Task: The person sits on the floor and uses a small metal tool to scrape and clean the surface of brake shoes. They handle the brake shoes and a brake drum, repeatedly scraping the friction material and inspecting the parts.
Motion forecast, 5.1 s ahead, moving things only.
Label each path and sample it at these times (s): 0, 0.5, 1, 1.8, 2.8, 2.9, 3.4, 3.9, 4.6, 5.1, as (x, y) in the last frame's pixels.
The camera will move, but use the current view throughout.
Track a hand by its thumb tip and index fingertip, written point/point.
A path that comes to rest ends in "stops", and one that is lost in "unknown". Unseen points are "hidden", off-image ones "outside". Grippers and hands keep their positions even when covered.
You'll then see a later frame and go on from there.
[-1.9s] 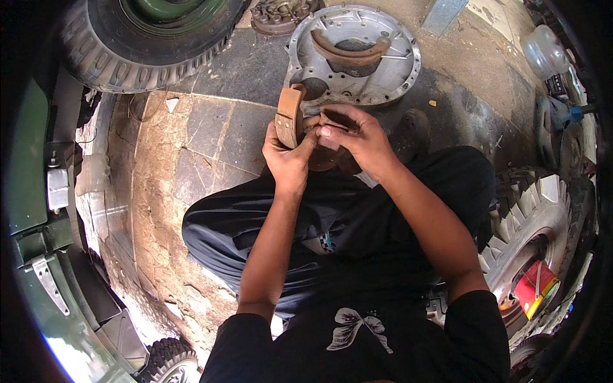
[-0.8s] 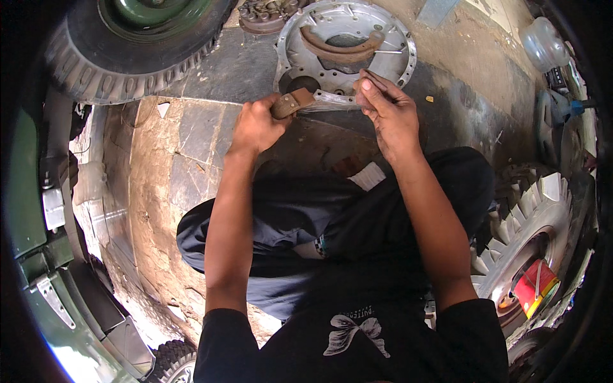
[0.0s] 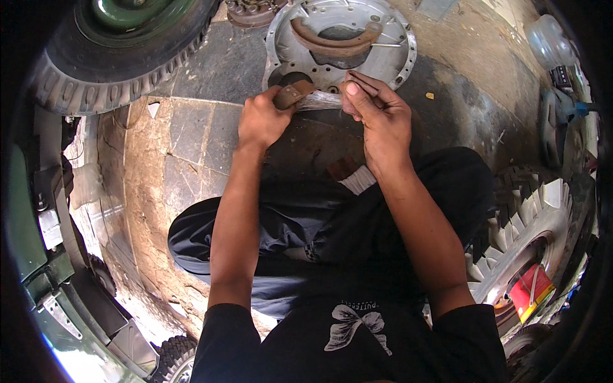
curved brown brake shoe: (289, 96) (291, 95) (287, 95) (288, 95) (307, 102) (305, 102) (303, 100) (301, 102) (298, 98) (294, 101)
folded reddish sandpaper piece: (351, 92) (356, 89) (360, 85) (354, 79) (325, 83) (327, 88) (317, 74) (319, 90) (308, 73) (312, 85)
left hand: (289, 106)/(281, 90) (292, 107)/(283, 92) (290, 105)/(279, 90) (288, 107)/(279, 92) (305, 116)/(293, 105) (304, 116)/(292, 105) (301, 110)/(290, 100) (301, 111)/(290, 98) (299, 106)/(288, 96) (295, 108)/(286, 95)
right hand: (350, 86)/(347, 74) (352, 83)/(350, 74) (361, 77)/(356, 67) (349, 74)/(347, 63) (318, 88)/(322, 82) (318, 89)/(322, 83) (310, 84)/(314, 79) (309, 88)/(313, 83) (297, 78)/(301, 72) (298, 84)/(302, 78)

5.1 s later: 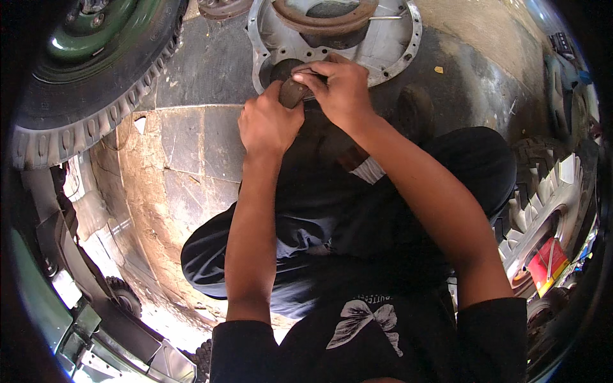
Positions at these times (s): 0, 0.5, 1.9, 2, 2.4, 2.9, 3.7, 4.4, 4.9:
curved brown brake shoe: (291, 93) (288, 92) (225, 105) (222, 104) (220, 99) (226, 99) (221, 100) (231, 97) (233, 98)
folded reddish sandpaper piece: (309, 73) (301, 68) (269, 55) (267, 62) (265, 73) (266, 76) (269, 83) stops
left hand: (294, 100)/(281, 87) (293, 99)/(278, 86) (242, 97)/(229, 97) (243, 96)/(228, 93) (249, 91)/(223, 85) (253, 92)/(228, 85) (250, 91)/(227, 85) (256, 90)/(226, 84) (265, 92)/(232, 82)
right hand: (293, 74)/(297, 66) (290, 72)/(295, 64) (286, 35)/(266, 37) (281, 40)/(263, 42) (271, 59)/(261, 60) (268, 75)/(261, 63) stops

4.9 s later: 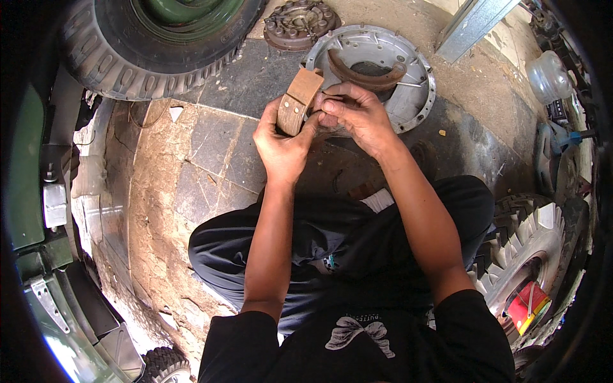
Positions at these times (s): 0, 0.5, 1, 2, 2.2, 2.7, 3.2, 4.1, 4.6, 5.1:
curved brown brake shoe: (294, 110) (286, 108) (280, 106) (288, 107) (300, 109) (326, 124) (331, 123) stops
folded reddish sandpaper piece: (325, 107) (323, 110) (321, 114) (324, 113) (332, 107) (362, 90) stops
left hand: (319, 114)/(297, 98) (310, 109)/(293, 99) (306, 107)/(292, 100) (312, 110)/(298, 98) (313, 112)/(299, 99) (324, 134)/(321, 117) (326, 132)/(324, 116) unknown
right hand: (326, 103)/(320, 93) (326, 100)/(319, 96) (327, 104)/(319, 98) (324, 106)/(316, 100) (332, 98)/(326, 92) (356, 81)/(356, 80) (353, 83)/(355, 83) (357, 79)/(359, 79) (355, 81)/(358, 80) (353, 81)/(357, 79)

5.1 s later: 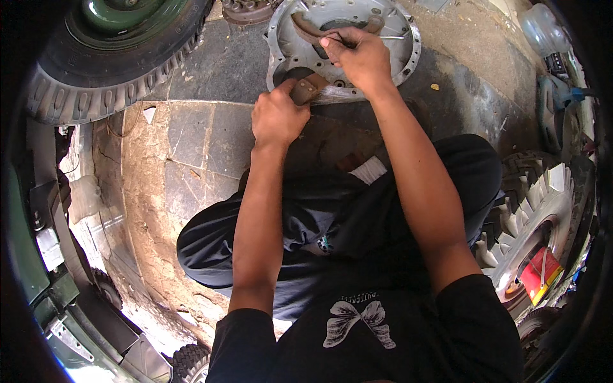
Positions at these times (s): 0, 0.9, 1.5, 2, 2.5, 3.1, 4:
folded reddish sandpaper piece: (332, 46) (334, 74) (329, 72) (327, 79) (325, 76) (314, 70) (313, 69)
right hand: (321, 43)/(327, 40) (320, 77)/(328, 71) (313, 76)/(322, 69) (315, 79)/(323, 72) (312, 77)/(319, 70) (300, 74)/(310, 69) (302, 73)/(311, 67)

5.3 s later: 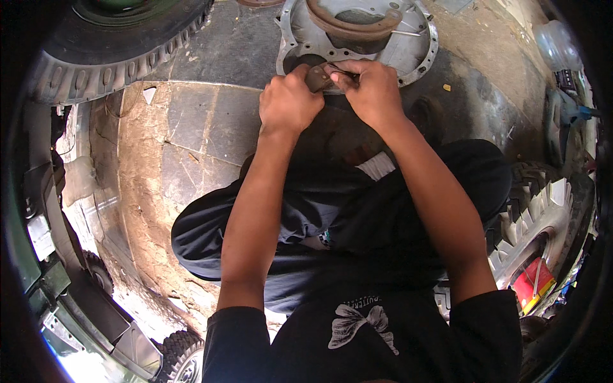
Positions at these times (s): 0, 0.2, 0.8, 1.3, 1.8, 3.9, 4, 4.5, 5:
folded reddish sandpaper piece: (339, 73) (328, 60) (326, 75) (330, 61) (330, 57) (333, 63) (337, 67) (329, 57) (335, 62)
right hand: (332, 72)/(330, 63) (319, 63)/(320, 53) (319, 72)/(324, 64) (325, 63)/(326, 54) (321, 60)/(328, 53) (321, 62)/(332, 59) (323, 64)/(334, 60) (320, 56)/(329, 53) (324, 59)/(334, 57)

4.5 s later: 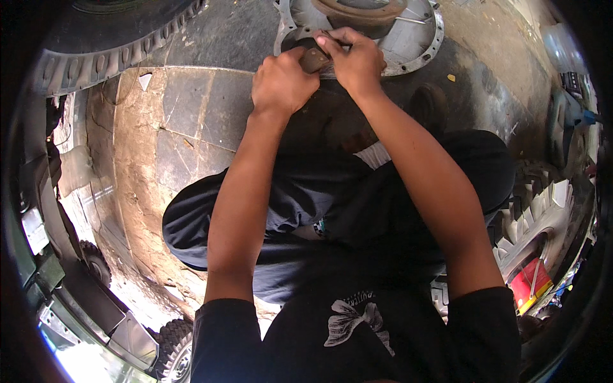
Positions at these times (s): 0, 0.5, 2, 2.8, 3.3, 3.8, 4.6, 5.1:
curved brown brake shoe: (312, 60) (315, 62) (305, 61) (301, 66) (303, 68) (309, 59) stops
folded reddish sandpaper piece: (328, 41) (334, 46) (317, 40) (303, 45) (304, 47) (341, 44) (331, 42) (333, 45)
left hand: (310, 69)/(302, 54) (311, 73)/(304, 55) (312, 50)/(304, 48) (292, 41)/(302, 42) (295, 42)/(305, 37) (326, 70)/(306, 49) (316, 69)/(305, 49) (324, 69)/(302, 52)
right hand: (318, 40)/(328, 37) (322, 43)/(333, 42) (311, 33)/(315, 29) (309, 42)/(303, 41) (301, 47)/(293, 39) (330, 45)/(336, 39) (316, 40)/(329, 36) (316, 41)/(327, 36)

